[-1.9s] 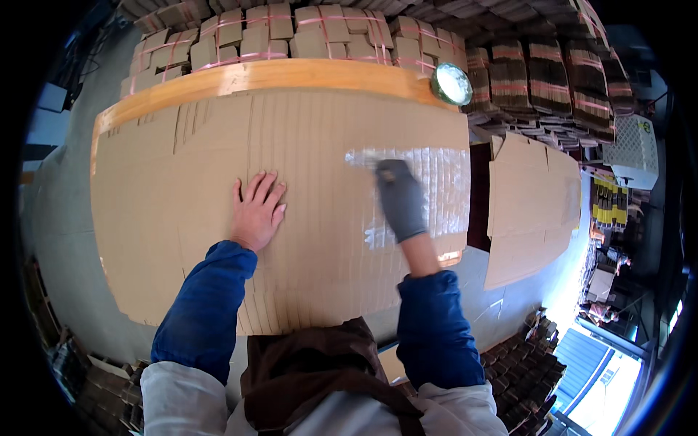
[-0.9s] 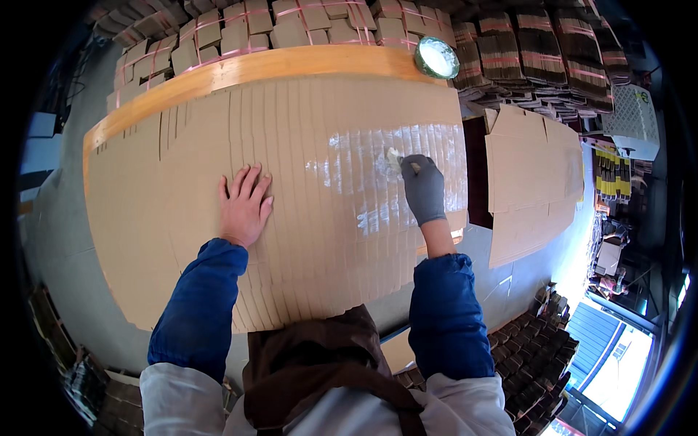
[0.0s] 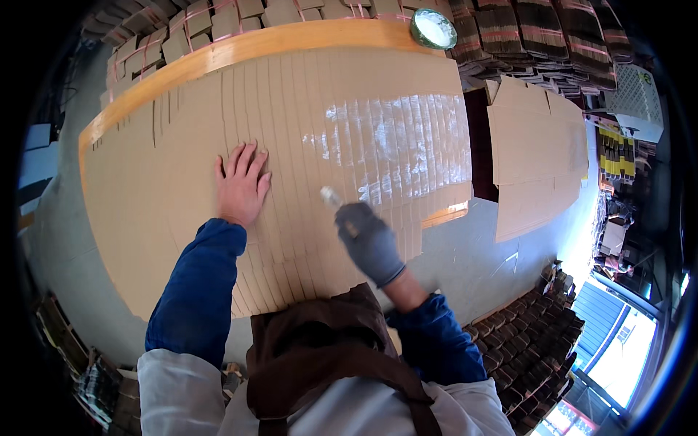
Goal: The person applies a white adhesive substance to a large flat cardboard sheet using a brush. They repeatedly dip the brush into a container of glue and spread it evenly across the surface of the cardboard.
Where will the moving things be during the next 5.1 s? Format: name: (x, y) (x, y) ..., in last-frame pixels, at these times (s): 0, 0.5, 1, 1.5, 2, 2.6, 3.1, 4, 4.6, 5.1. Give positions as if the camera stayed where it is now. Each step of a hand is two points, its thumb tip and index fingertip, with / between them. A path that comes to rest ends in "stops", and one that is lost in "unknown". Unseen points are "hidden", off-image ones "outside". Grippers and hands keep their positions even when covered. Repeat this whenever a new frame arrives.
glue brush with wooden handle: (338, 207) (391, 195) (399, 204) (408, 195) (418, 167) (452, 146) (444, 184) (460, 137) (466, 42) (448, 32)
right hand: (361, 212)/(357, 207) (388, 214)/(385, 209) (402, 230)/(397, 219) (413, 214)/(413, 204) (424, 178)/(424, 171) (452, 153)/(451, 148) (456, 194)/(456, 188) (458, 147)/(458, 142) (474, 43)/(474, 40) (449, 26)/(449, 28)

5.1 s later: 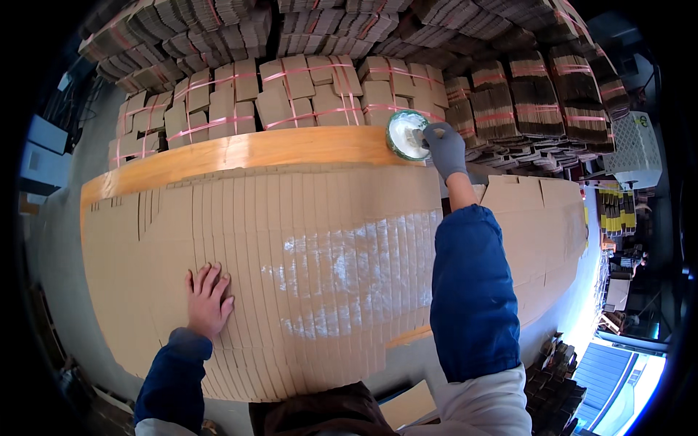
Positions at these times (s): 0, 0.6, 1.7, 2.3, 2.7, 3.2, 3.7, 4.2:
glue brush with wooden handle: (425, 135) (408, 145) (438, 144) (315, 245) (376, 293) (348, 320) (268, 276) (275, 267)
left hand: (230, 301)/(225, 279) (229, 301)/(225, 279) (227, 301)/(224, 279) (231, 296)/(227, 273) (231, 294)/(229, 270) (187, 280)/(190, 266) (192, 283)/(194, 271) (193, 285)/(194, 273)
right hand: (426, 130)/(427, 130) (417, 143)/(417, 138) (457, 150)/(450, 147) (343, 236)/(338, 234) (390, 292)/(386, 286) (367, 327)/(367, 318) (281, 272)/(282, 271) (278, 271)/(280, 270)

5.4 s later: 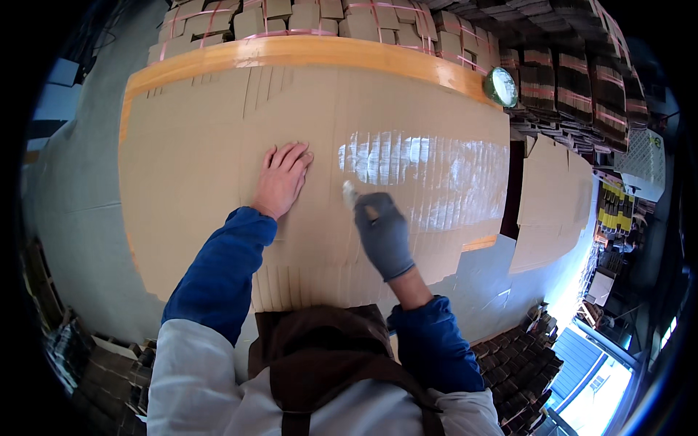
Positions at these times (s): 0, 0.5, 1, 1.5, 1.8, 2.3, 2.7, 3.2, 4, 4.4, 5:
glue brush with wooden handle: (358, 202) (424, 214) (410, 179) (412, 157) (411, 151) (449, 150) (444, 183) (460, 166) (451, 230) (458, 233) (470, 197)
right hand: (378, 201)/(379, 199) (425, 225)/(425, 223) (402, 205)/(401, 189) (408, 177)/(405, 166) (407, 172)/(404, 162) (446, 165)/(444, 158) (441, 197)/(440, 190) (459, 173)/(458, 170) (442, 248)/(442, 240) (456, 248)/(455, 241) (466, 209)/(467, 202)

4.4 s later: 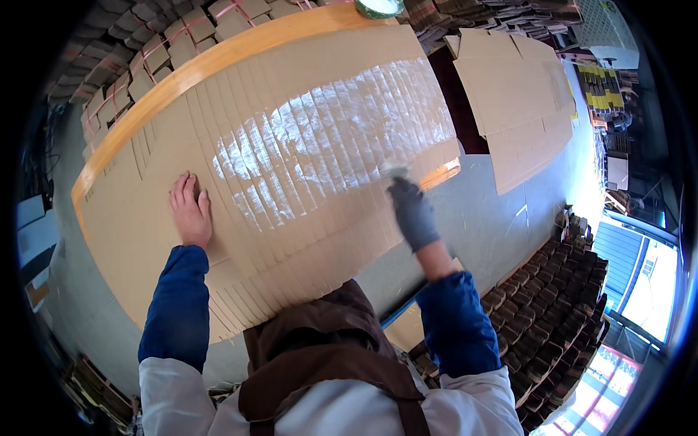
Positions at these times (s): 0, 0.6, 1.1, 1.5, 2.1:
glue brush with wooden handle: (396, 178) (393, 132) (393, 99) (355, 84) (312, 93)
right hand: (401, 195)/(397, 188) (394, 147)/(393, 139) (396, 113)/(393, 106) (360, 98)/(354, 92) (322, 104)/(316, 96)

